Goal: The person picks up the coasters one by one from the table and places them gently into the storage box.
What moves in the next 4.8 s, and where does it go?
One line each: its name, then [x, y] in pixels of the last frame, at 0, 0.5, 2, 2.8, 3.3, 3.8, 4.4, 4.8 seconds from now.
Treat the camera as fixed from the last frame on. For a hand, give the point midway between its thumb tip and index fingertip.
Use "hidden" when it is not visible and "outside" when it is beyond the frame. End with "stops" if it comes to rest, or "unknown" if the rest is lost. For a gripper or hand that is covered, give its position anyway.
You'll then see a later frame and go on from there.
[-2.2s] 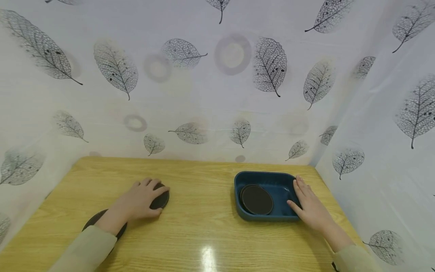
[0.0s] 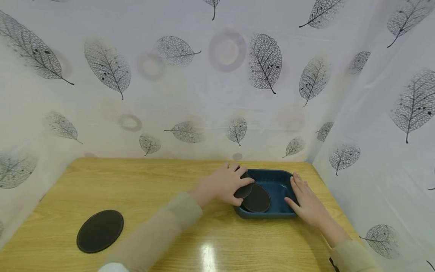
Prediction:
round black coaster: [242, 187] [253, 191] [256, 196] stops
left hand: [248, 192] [262, 197] [264, 200] [235, 199] [209, 198] [181, 197] [146, 205] [133, 211]

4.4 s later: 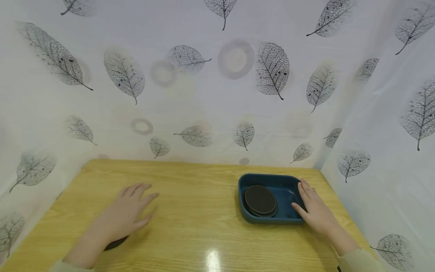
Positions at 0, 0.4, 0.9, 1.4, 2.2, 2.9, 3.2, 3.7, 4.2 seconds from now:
round black coaster: [112, 232] [112, 232] [112, 232] [114, 229] [117, 226] [136, 214] [149, 206] [173, 197] [199, 193]
left hand: [156, 205] [143, 210] [134, 223] [131, 228] [132, 226] [150, 214] [160, 207] [183, 199] [208, 197]

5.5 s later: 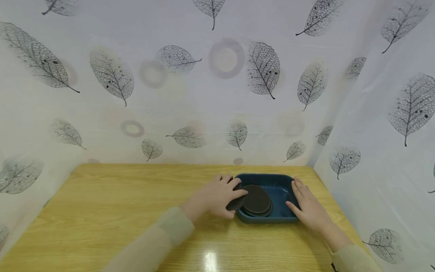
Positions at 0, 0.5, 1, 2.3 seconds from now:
round black coaster: [234, 197] [248, 195] [258, 198] [254, 199]
left hand: [242, 203] [256, 201] [268, 203] [259, 201]

